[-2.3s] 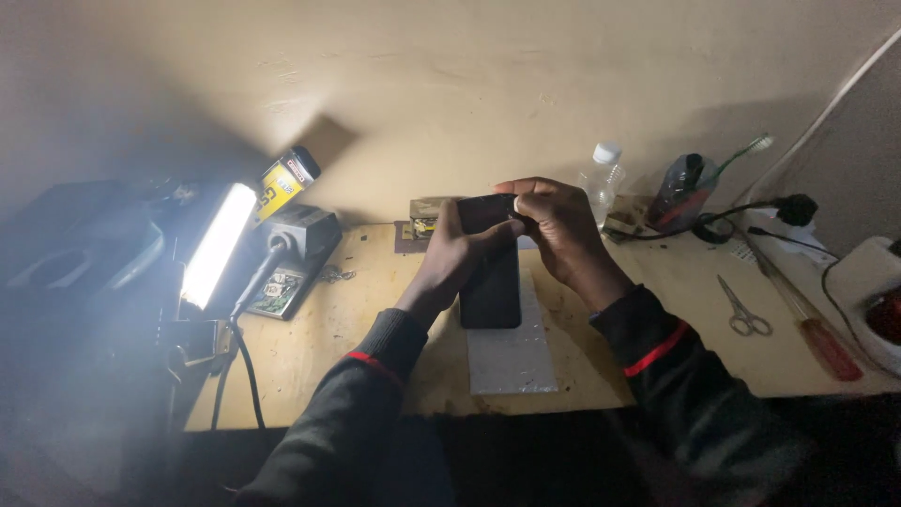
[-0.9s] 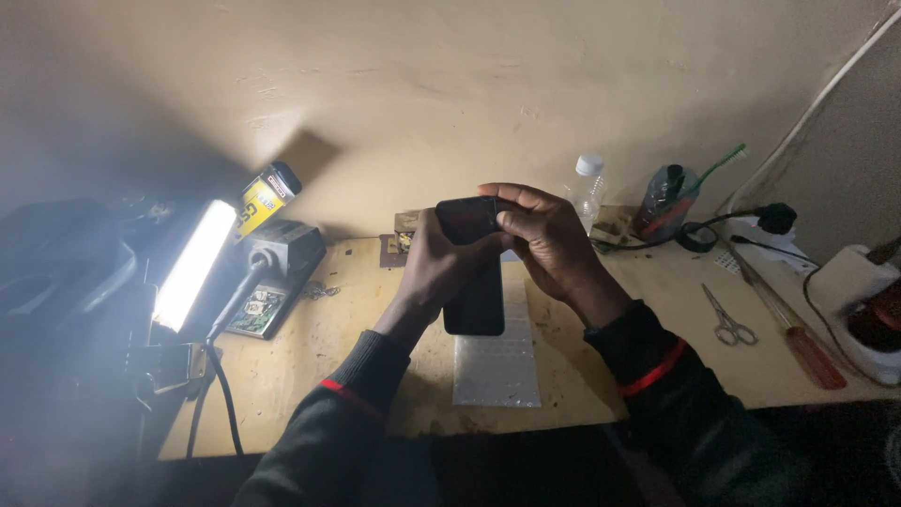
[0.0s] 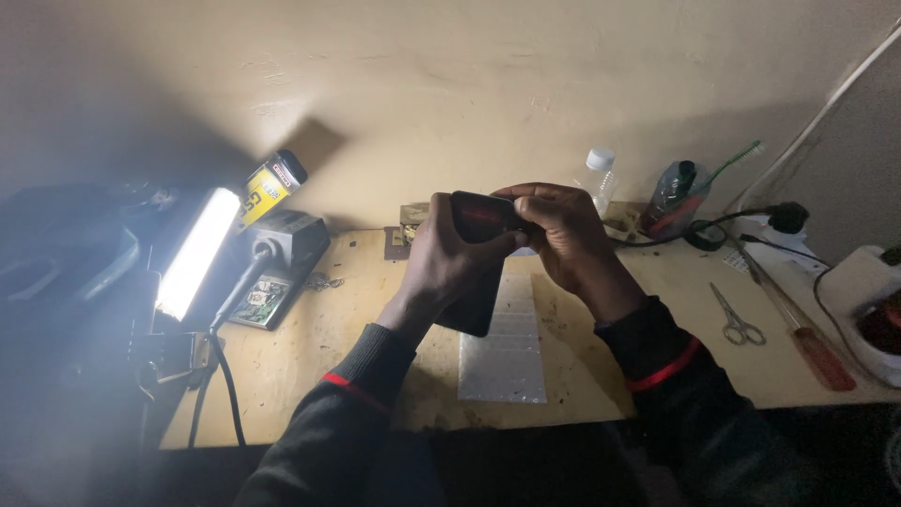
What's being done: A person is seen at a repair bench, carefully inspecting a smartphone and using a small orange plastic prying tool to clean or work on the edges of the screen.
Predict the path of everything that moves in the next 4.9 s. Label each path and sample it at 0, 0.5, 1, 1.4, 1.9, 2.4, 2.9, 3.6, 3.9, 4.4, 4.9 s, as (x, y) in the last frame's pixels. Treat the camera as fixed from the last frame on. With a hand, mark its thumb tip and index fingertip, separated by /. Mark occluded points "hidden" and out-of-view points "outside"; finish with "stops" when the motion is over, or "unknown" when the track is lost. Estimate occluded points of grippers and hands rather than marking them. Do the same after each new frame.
black smartphone: (476, 270) (479, 273) (477, 278) (469, 281) (467, 281) (469, 267) (481, 256) (489, 263) (504, 273) stops
green toothbrush: (718, 172) (718, 172) (718, 172) (718, 172) (718, 172) (718, 172) (718, 172) (718, 172) (718, 172) (714, 163) (698, 153)
left hand: (527, 238)/(473, 213) (531, 238)/(476, 214) (530, 248)/(475, 220) (530, 257)/(468, 224) (530, 250)/(470, 227) (520, 217)/(478, 216) (495, 198)/(481, 209) (484, 208)/(479, 222) (508, 215)/(498, 228) (518, 211)/(509, 227) (501, 213)/(494, 227)
right hand: (512, 208)/(494, 190) (515, 208)/(498, 196) (520, 218)/(502, 206) (521, 226)/(501, 214) (514, 224)/(498, 213) (509, 200)/(497, 195) (563, 171)/(553, 166) (730, 119)/(718, 111) (783, 132)/(777, 130) (718, 170)/(710, 175) (688, 179)/(704, 174)

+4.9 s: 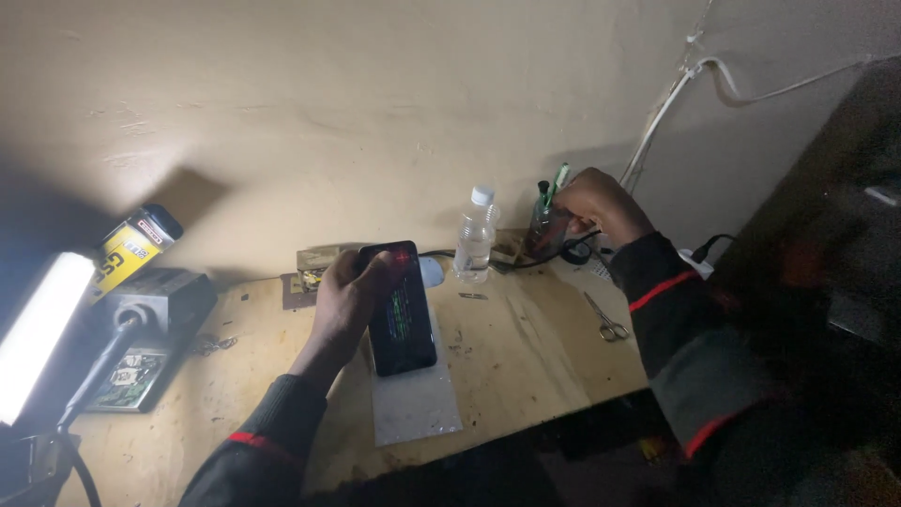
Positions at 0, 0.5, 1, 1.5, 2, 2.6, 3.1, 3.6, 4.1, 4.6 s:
black smartphone: (398, 308) (398, 310) (398, 311) (399, 310) (397, 305) (386, 294) (384, 293) (384, 291) (378, 294) (379, 300)
orange plastic prying tool: hidden hidden hidden hidden (582, 168) (415, 233) (413, 246) (419, 245) stops
left hand: (396, 251)/(392, 265) (396, 255)/(388, 272) (394, 256)/(388, 268) (394, 254)/(389, 267) (379, 253)/(379, 269) (370, 240)/(373, 261) (370, 236)/(370, 261) (378, 242)/(376, 257) (378, 241)/(367, 256) (381, 244)/(363, 260)
right hand: (554, 207)/(566, 201) (558, 208)/(569, 202) (560, 209)/(566, 214) (558, 196)/(566, 196) (608, 152)/(604, 148) (417, 220)/(420, 212) (408, 243)/(411, 222) (407, 242)/(420, 236) (405, 263)/(408, 243) (404, 258)/(410, 247)

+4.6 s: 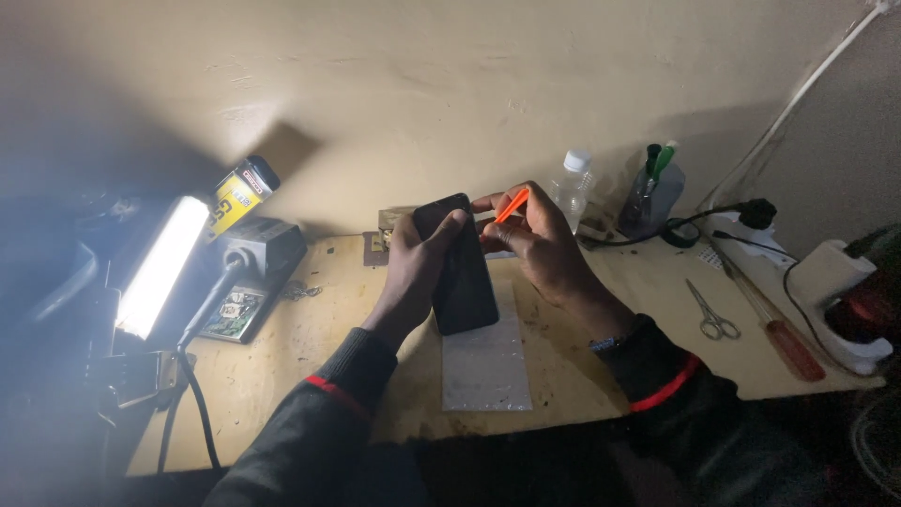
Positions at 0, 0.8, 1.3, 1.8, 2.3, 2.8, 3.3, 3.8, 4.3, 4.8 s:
black smartphone: (459, 265) (464, 270) (468, 279) (467, 279) (461, 281) (458, 284) (461, 291) (458, 286) (458, 290) (464, 293)
orange plastic prying tool: (508, 208) (511, 193) (521, 187) (522, 186) (518, 190) stops
left hand: (465, 207)/(445, 222) (474, 208)/(455, 223) (484, 219)/(465, 228) (488, 217)/(470, 229) (508, 237)/(475, 236) (511, 242)/(477, 230) (516, 250)/(481, 232) (510, 243)/(473, 224) (526, 252)/(482, 224) (525, 261)/(488, 234)
right hand: (487, 223)/(495, 212) (494, 205)/(504, 194) (503, 196)/(515, 186) (499, 200)/(510, 186) (500, 199)/(510, 186) (501, 204)/(513, 190) (495, 201)/(510, 190) (504, 199)/(519, 189) (502, 204)/(514, 192) (494, 206)/(505, 190)

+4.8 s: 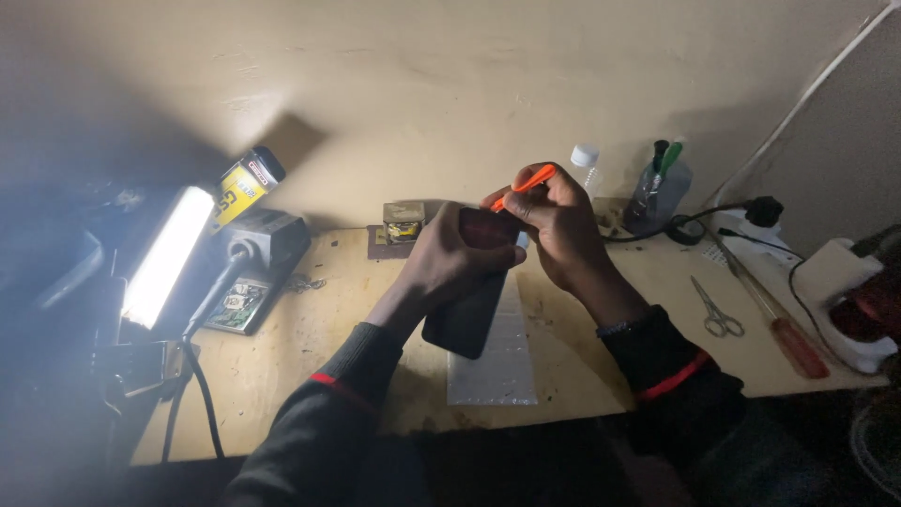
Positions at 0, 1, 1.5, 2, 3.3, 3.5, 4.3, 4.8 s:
black smartphone: (470, 286) (474, 300) (456, 262) (462, 257) (471, 224) (475, 192) (461, 213) (458, 214)
orange plastic prying tool: (524, 186) (511, 191) (537, 188) (540, 194) (553, 175) (574, 165) (543, 187) (535, 188)
left hand: (533, 255)/(495, 227) (551, 285)/(511, 238) (505, 228)/(472, 197) (510, 244)/(477, 171) (505, 241)/(445, 177) (461, 191)/(419, 186) (458, 180)/(424, 193) (458, 183)/(416, 192)
right hand: (501, 199)/(512, 183) (489, 206)/(499, 194) (509, 204)/(507, 195) (506, 207)/(486, 189) (521, 187)/(506, 173) (538, 170)/(525, 154) (518, 196)/(508, 192) (527, 213)/(507, 183)

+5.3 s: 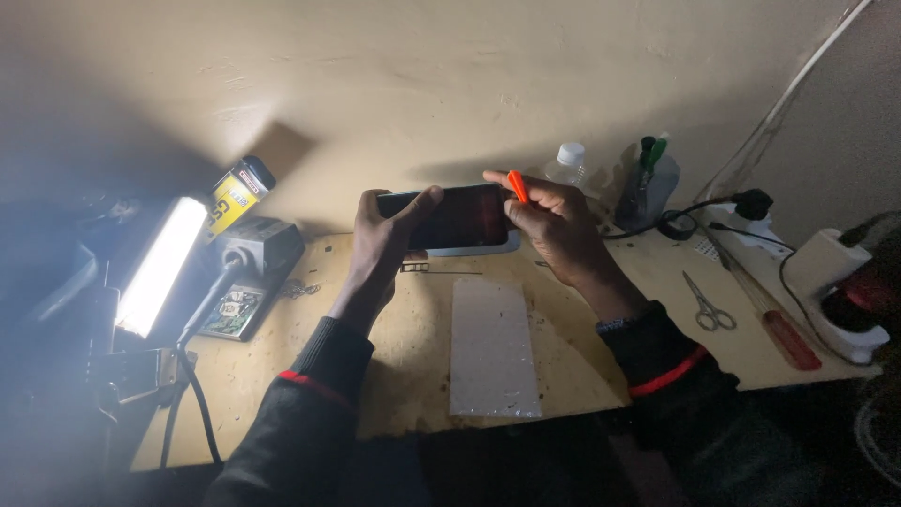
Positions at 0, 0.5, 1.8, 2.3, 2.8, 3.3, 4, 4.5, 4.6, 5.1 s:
black smartphone: (445, 218) (454, 222) (453, 230) (452, 232) (461, 238) (461, 235) (458, 233) stops
orange plastic prying tool: (518, 189) (528, 185) (520, 190) (517, 194) (513, 199) (538, 182) (530, 190) stops
left hand: (445, 186)/(404, 199) (464, 210)/(412, 192) (470, 273)/(456, 201) (471, 270)/(454, 203) (466, 276)/(470, 202) (469, 274)/(466, 194) (467, 274)/(463, 191) (464, 268)/(460, 190) (463, 267)/(461, 190) (463, 271)/(469, 197)
right hand: (511, 213)/(494, 182) (518, 215)/(498, 184) (507, 204)/(491, 187) (502, 211)/(486, 184) (501, 219)/(472, 196) (523, 171)/(502, 182) (507, 204)/(516, 186) (502, 210)/(506, 195) stops

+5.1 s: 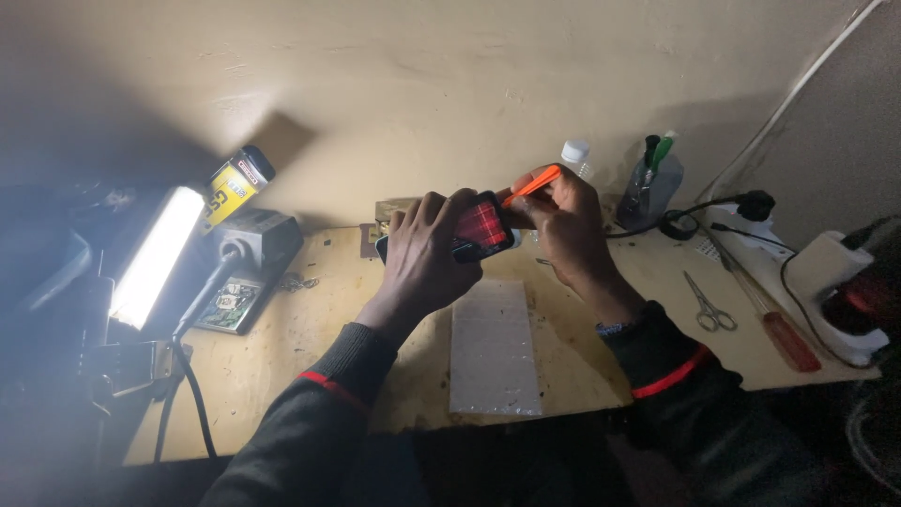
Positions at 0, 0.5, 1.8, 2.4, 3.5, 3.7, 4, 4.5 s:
black smartphone: (459, 232) (460, 232) (445, 185) (427, 200) stops
orange plastic prying tool: (532, 186) (528, 184) (558, 198) (540, 218) (532, 223) stops
left hand: (466, 265)/(475, 190) (465, 266)/(474, 191) (456, 225)/(378, 131) (433, 168)/(390, 171) (446, 171)/(370, 186) (443, 172)/(369, 185) (441, 168)/(371, 180) (444, 176)/(368, 179)
right hand: (512, 202)/(509, 190) (515, 196)/(515, 186) (513, 193)/(513, 175) (496, 219)/(478, 202) (492, 222)/(476, 214) (494, 221)/(476, 211) (492, 222)/(474, 211) (496, 225)/(478, 218)

